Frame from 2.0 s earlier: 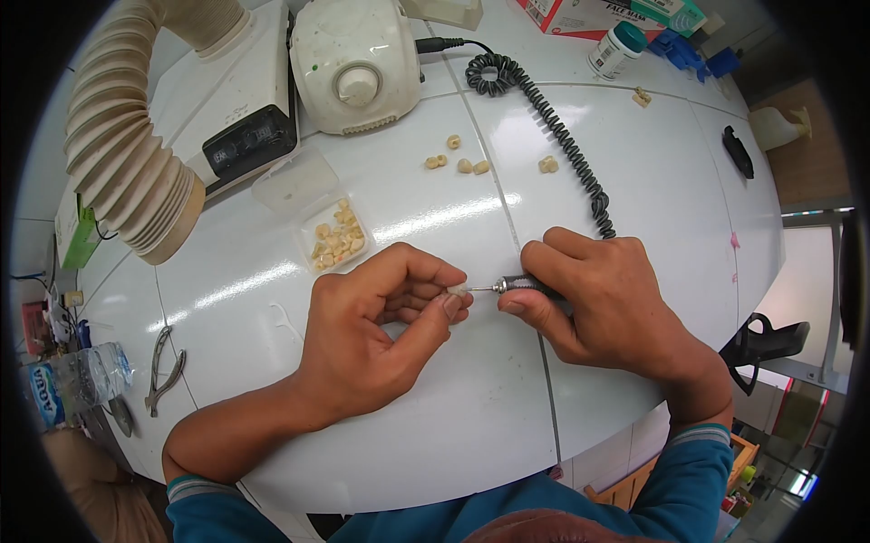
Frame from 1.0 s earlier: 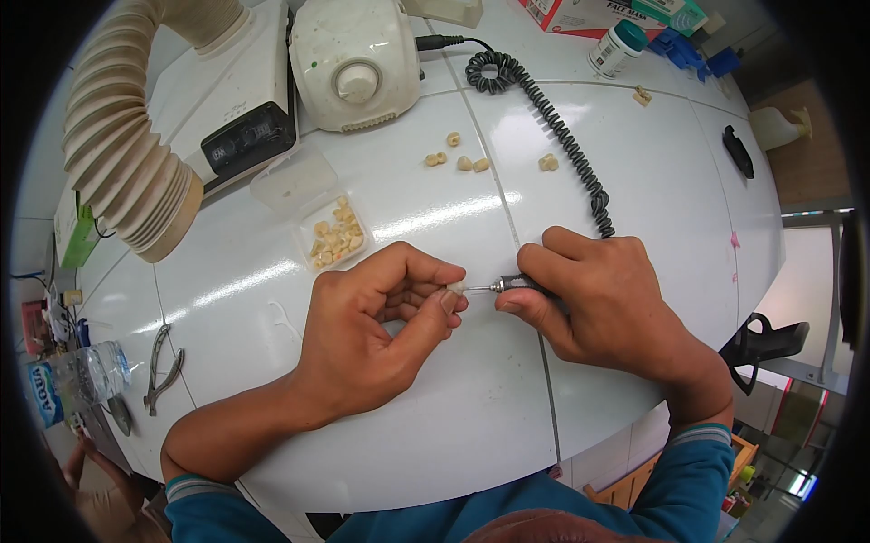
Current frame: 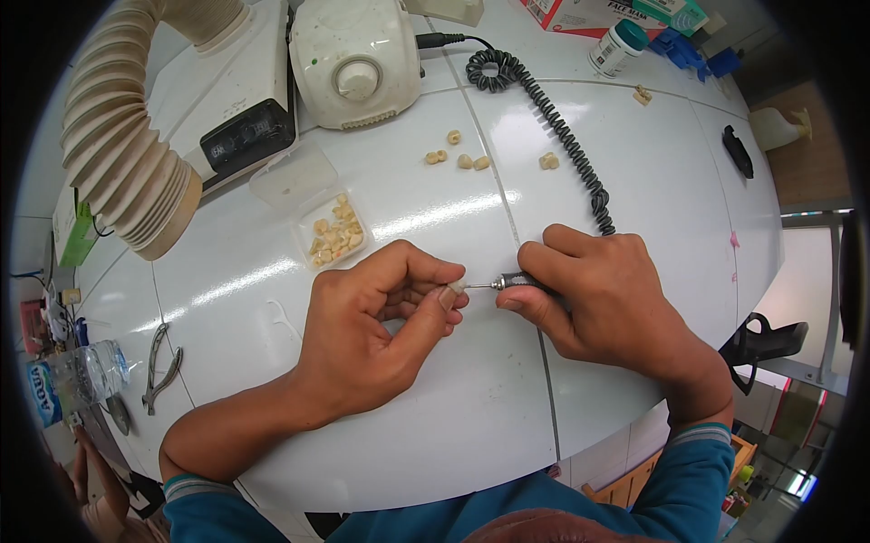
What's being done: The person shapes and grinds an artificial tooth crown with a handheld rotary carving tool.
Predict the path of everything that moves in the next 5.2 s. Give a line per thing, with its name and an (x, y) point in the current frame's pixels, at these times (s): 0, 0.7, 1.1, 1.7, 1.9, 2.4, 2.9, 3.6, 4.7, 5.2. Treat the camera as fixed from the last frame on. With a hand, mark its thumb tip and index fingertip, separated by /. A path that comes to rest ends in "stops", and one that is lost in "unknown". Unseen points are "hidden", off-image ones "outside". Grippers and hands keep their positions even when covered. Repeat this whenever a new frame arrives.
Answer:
left hand: (442, 294)/(452, 282) (456, 310)/(460, 279) stops

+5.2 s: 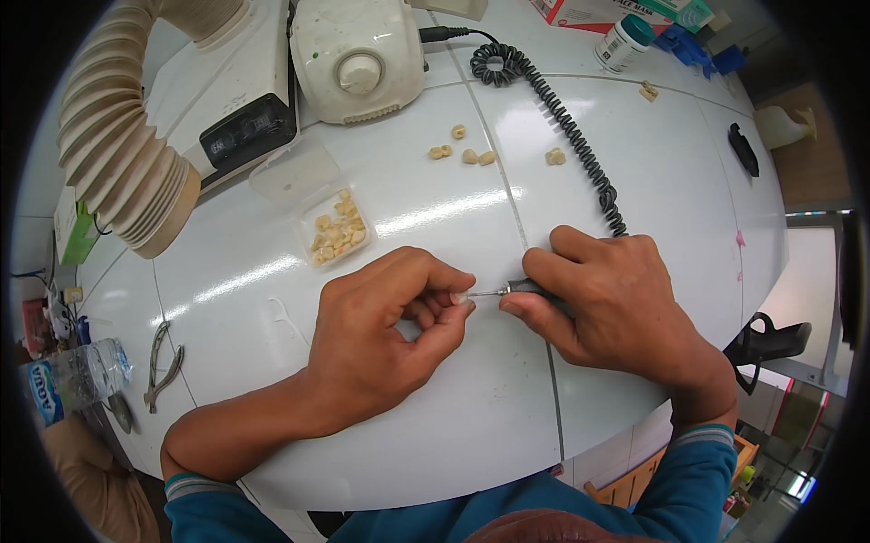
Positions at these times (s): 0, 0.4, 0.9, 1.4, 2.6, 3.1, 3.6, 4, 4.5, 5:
left hand: (462, 310)/(461, 289) (464, 311)/(463, 291) (462, 313)/(462, 291) (470, 317)/(450, 290) (476, 322)/(450, 304) stops

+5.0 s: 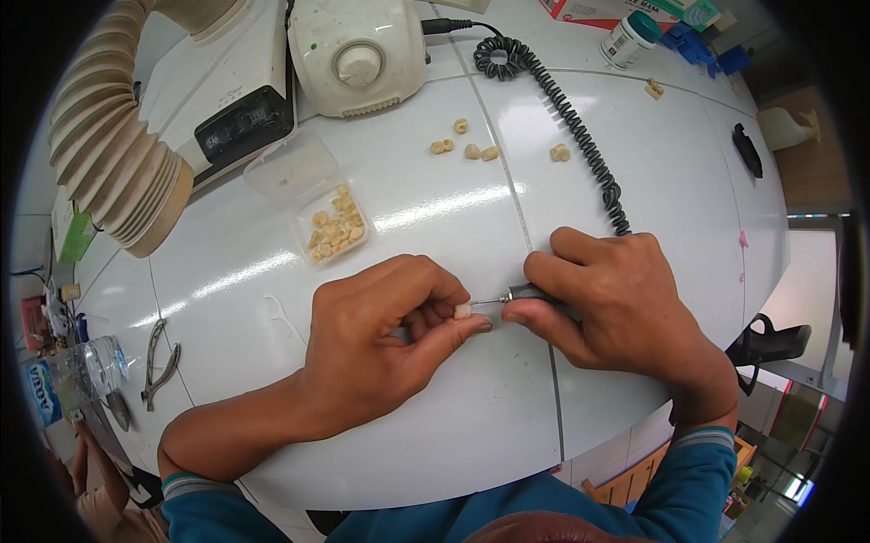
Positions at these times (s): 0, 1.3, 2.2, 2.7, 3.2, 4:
small ivory tooth crown: (464, 311) (460, 294) stops
left hand: (478, 324)/(453, 307) (465, 313)/(457, 284) (469, 310)/(463, 277) (469, 315)/(465, 282) stops

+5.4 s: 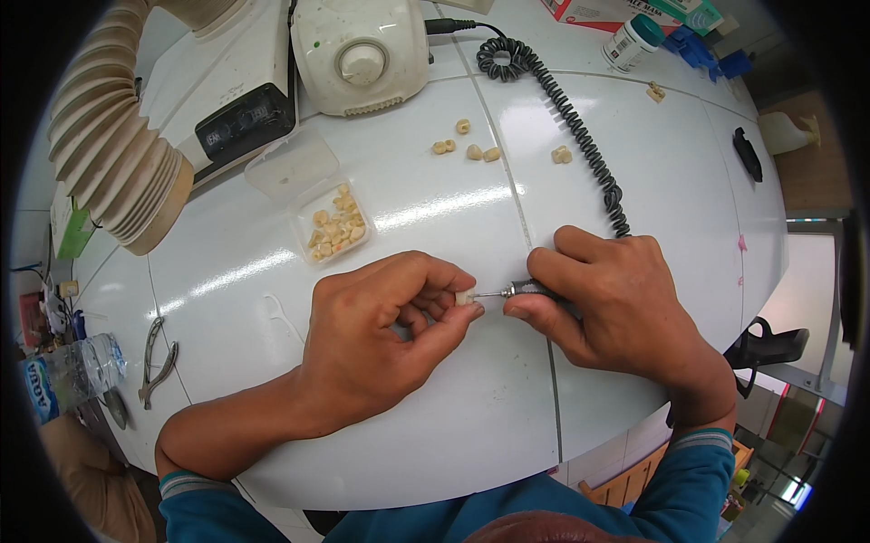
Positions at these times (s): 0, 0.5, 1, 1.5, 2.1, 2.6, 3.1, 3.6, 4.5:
left hand: (469, 316)/(460, 287) (468, 313)/(465, 281) (456, 305)/(477, 276) (463, 306)/(471, 280) (464, 308)/(465, 281) (464, 308)/(455, 279) (463, 310)/(463, 281) (466, 311)/(464, 288) (474, 321)/(448, 295)

